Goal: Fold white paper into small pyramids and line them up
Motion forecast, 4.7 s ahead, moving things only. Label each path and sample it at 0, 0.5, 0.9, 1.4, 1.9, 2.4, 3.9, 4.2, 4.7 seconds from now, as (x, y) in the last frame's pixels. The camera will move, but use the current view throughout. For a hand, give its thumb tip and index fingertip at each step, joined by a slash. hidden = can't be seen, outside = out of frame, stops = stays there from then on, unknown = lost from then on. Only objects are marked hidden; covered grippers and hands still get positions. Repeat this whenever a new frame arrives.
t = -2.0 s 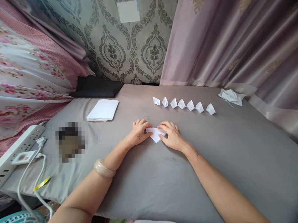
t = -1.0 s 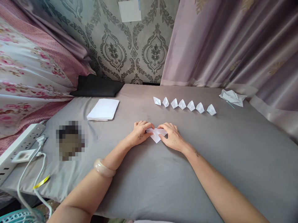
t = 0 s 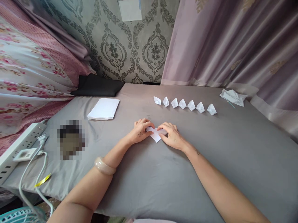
left hand: (153, 133)/(155, 129) (153, 132)/(153, 131) (153, 131)/(154, 131) (154, 132)/(153, 133) (151, 133)/(154, 134) (154, 142)/(152, 141) (157, 132)/(156, 132) (153, 130)/(152, 133) (152, 134)/(151, 135)
right hand: (161, 134)/(157, 132) (161, 134)/(158, 129) (158, 133)/(157, 132) (158, 132)/(157, 134) (163, 134)/(156, 136) (160, 142)/(159, 138) (165, 133)/(162, 135) (167, 131)/(163, 135) (166, 136)/(164, 139)

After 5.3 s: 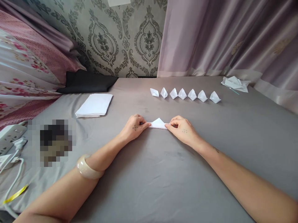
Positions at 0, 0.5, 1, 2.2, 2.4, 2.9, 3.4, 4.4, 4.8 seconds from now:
white paper being folded: (158, 125) (158, 124) (158, 124) (158, 124) (158, 124) (160, 122) (164, 122) (178, 131) (178, 128)
left hand: (150, 123)/(146, 127) (150, 123)/(145, 127) (149, 124)/(145, 127) (147, 132)/(145, 135) (153, 129)/(151, 126) (155, 125)/(156, 122) (161, 120)/(159, 124) (177, 128)/(179, 127) (176, 126)/(179, 125)
right hand: (166, 125)/(169, 131) (166, 125)/(171, 132) (167, 126)/(174, 132) (165, 134)/(166, 134) (167, 131)/(167, 131) (167, 125)/(162, 124) (170, 118)/(167, 118) (184, 131)/(179, 126) (182, 131)/(177, 121)

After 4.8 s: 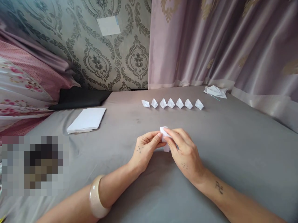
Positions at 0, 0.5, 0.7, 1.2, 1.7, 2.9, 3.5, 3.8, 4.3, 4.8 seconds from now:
white paper being folded: (164, 135) (164, 133) (165, 133) (164, 133) (164, 136) (165, 139) (163, 146) (164, 147) (164, 149) (162, 151)
left hand: (162, 134)/(166, 133) (163, 135)/(167, 131) (164, 137)/(166, 132) (165, 136)/(168, 131) (164, 136)/(168, 131) (166, 137)/(170, 132) (160, 131)/(163, 133) (161, 132)/(164, 132) (161, 135)/(161, 139) (161, 136)/(160, 140)
right hand: (169, 138)/(163, 129) (169, 139)/(163, 130) (169, 138)/(167, 134) (168, 139)/(164, 132) (168, 141)/(160, 130) (167, 134)/(162, 135) (163, 135)/(165, 144) (163, 136)/(160, 135) (163, 136)/(163, 136) (164, 139)/(160, 137)

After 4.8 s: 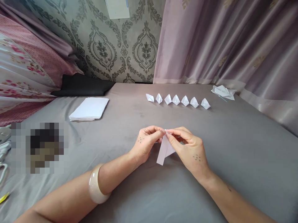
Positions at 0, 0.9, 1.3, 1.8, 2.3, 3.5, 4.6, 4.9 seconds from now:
white paper being folded: (165, 147) (161, 148) (166, 147) (170, 151) (172, 151) (167, 134) (171, 142) (171, 142)
left hand: (166, 131)/(164, 136) (164, 129)/(161, 134) (167, 130)/(165, 135) (170, 135)/(168, 138) (167, 133)/(165, 135) (165, 128)/(166, 129) (168, 133)/(171, 133) (169, 132)/(171, 133)
right hand: (169, 135)/(165, 133) (171, 143)/(160, 135) (172, 131)/(165, 134) (168, 136)/(166, 140) (171, 138)/(166, 139) (170, 134)/(171, 140) (175, 134)/(171, 134) (177, 136)/(170, 135)

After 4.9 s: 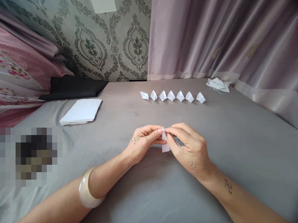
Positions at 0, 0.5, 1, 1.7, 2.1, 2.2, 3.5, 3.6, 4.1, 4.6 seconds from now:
white paper being folded: (165, 140) (164, 139) (166, 139) (163, 139) (163, 139) (163, 140) (164, 146) (164, 145) (151, 135) (148, 137)
left hand: (163, 130)/(165, 131) (160, 127)/(164, 129) (163, 129)/(166, 132) (162, 128)/(162, 131) (163, 129)/(164, 129) (163, 129)/(164, 129) (160, 128)/(156, 133) (160, 126)/(153, 133) (149, 116)/(140, 125) (150, 115)/(141, 126)
right hand: (172, 133)/(164, 133) (174, 137)/(162, 135) (168, 132)/(167, 136) (169, 136)/(160, 129) (167, 134)/(161, 130) (166, 133)/(161, 130) (157, 131)/(160, 137) (156, 131)/(160, 136) (144, 120)/(149, 127) (146, 124)/(149, 132)

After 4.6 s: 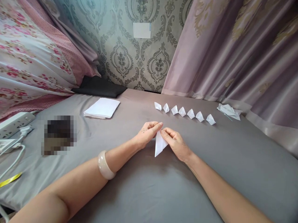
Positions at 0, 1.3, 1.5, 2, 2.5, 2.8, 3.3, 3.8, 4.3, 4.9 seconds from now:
white paper being folded: (160, 143) (166, 138) (164, 138) (161, 129) (162, 132) (160, 133) (162, 134) (162, 136) (164, 135) (164, 132)
left hand: (166, 123)/(154, 132) (169, 141)/(169, 140) (170, 142)/(168, 142) (159, 133)/(161, 126) (156, 133)/(163, 125) (156, 134)/(164, 127) (163, 133)/(163, 128) (167, 131)/(163, 129) (168, 133)/(164, 130) (162, 131)/(166, 129)
right hand: (161, 131)/(161, 139) (169, 130)/(168, 137) (167, 132)/(164, 136) (165, 137)/(165, 134) (169, 136)/(168, 142) (168, 137)/(166, 142) (171, 126)/(166, 130) (170, 128)/(166, 131) (170, 128)/(167, 133) (169, 127)/(165, 133)

